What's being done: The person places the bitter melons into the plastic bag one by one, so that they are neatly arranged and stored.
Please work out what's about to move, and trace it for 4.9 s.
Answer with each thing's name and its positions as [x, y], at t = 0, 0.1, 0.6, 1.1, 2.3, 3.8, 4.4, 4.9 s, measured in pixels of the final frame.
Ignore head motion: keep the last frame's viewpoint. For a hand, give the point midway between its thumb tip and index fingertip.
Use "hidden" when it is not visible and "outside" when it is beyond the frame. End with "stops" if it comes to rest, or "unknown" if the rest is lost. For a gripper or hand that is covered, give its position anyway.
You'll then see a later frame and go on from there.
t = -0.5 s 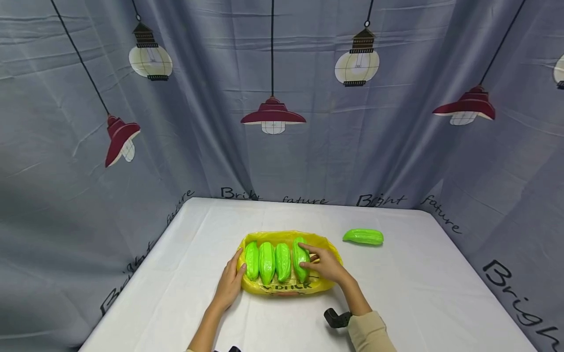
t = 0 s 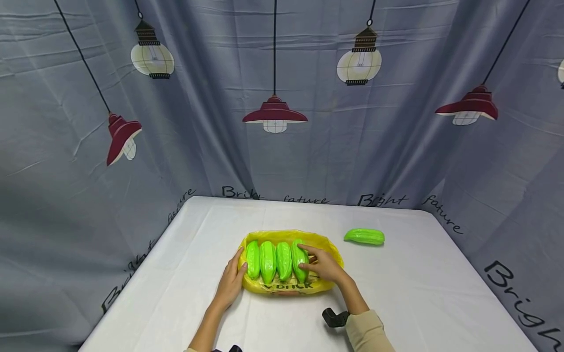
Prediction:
right hand: [304, 256] [303, 257] [303, 257] [303, 257] [320, 240] [369, 234] [372, 240] [369, 240]

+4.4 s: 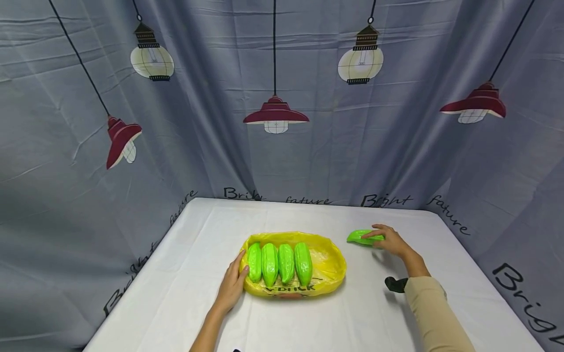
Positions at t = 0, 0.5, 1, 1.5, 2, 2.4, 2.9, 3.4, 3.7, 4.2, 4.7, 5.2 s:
bright green bitter melon: [367, 237] [367, 237] [368, 241] [367, 239] [358, 226] [337, 226] [323, 244] [321, 255] [320, 259] stops
right hand: [375, 242] [372, 241] [370, 242] [369, 239] [359, 231] [338, 232] [325, 248] [321, 258] [320, 261] stops

